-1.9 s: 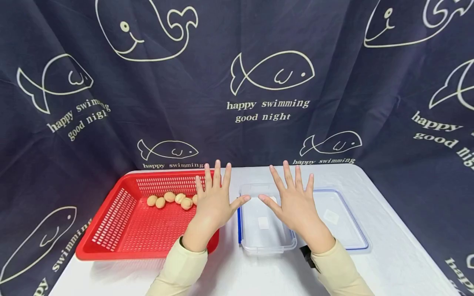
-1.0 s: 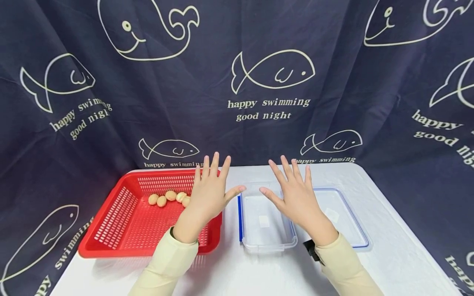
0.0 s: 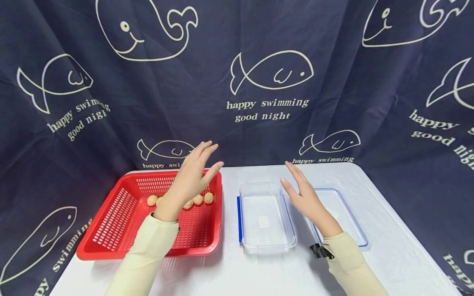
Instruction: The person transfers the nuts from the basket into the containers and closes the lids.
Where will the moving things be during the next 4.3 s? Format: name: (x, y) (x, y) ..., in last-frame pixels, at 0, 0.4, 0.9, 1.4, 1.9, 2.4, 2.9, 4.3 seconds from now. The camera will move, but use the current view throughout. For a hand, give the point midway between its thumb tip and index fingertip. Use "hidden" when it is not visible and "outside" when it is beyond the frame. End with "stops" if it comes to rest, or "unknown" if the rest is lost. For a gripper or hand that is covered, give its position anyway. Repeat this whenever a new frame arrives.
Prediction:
left hand: (223, 156) (217, 156) (205, 153) (178, 152) (164, 165) (159, 180) (154, 192) (158, 194)
right hand: (289, 171) (295, 181) (290, 197) stops

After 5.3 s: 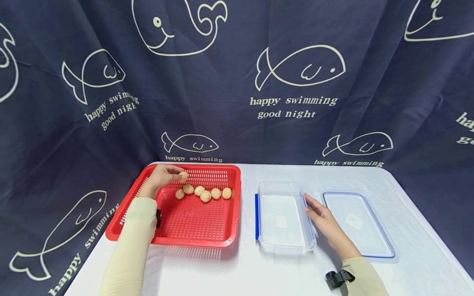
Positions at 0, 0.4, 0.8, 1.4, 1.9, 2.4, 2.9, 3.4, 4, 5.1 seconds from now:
tan walnut: (183, 176) (189, 172) (195, 168) (211, 165) (233, 164) (263, 172) (287, 195) (297, 217) (300, 229) (299, 240)
left hand: (188, 175) (193, 170) (200, 166) (217, 163) (238, 164) (270, 172) (295, 195) (305, 218) (308, 231) (308, 230)

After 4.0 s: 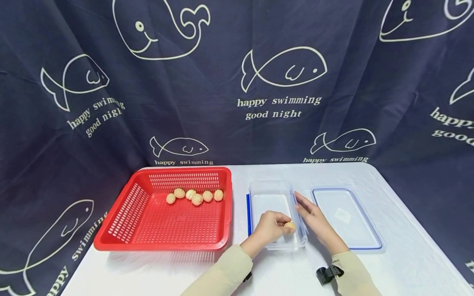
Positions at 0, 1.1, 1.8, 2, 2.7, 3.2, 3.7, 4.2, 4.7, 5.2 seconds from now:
tan walnut: (290, 227) (290, 237) stops
left hand: (298, 228) (298, 227) (293, 194) (277, 177) (225, 161) (205, 173) (196, 184) (193, 190) (196, 196) (197, 198)

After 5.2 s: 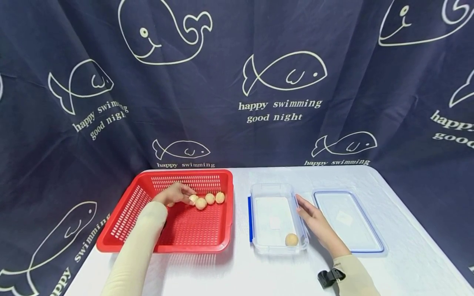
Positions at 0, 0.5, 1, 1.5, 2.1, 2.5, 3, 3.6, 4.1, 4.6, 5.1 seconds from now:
pale walnut: (193, 199) (194, 196) (197, 190) (205, 185) (223, 177) (239, 175) (267, 183) (285, 200) (288, 213) (291, 224) (292, 226)
left hand: (198, 200) (199, 197) (201, 192) (209, 185) (227, 178) (243, 177) (272, 184) (291, 201) (294, 214) (298, 226) (298, 228)

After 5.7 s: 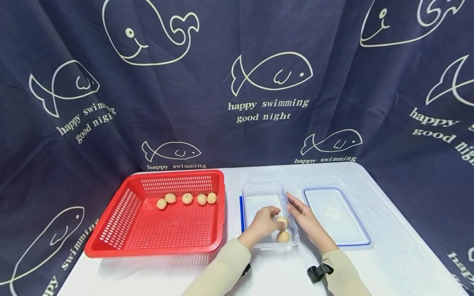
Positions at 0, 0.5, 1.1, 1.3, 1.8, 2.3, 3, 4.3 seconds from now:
left hand: (288, 220) (290, 204) (260, 171) (245, 164) (219, 164) (201, 174) (191, 192) (194, 200)

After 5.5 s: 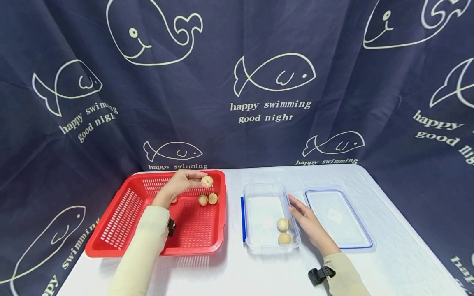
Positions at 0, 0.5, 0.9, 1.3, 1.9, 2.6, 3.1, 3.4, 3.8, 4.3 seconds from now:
tan walnut with dark crack: (207, 182) (215, 176) (227, 174) (243, 177) (265, 182) (278, 194) (278, 203) (279, 208) (280, 212) (280, 214)
left hand: (210, 181) (218, 175) (230, 174) (247, 176) (268, 181) (282, 193) (283, 202) (285, 207) (284, 211) (281, 211)

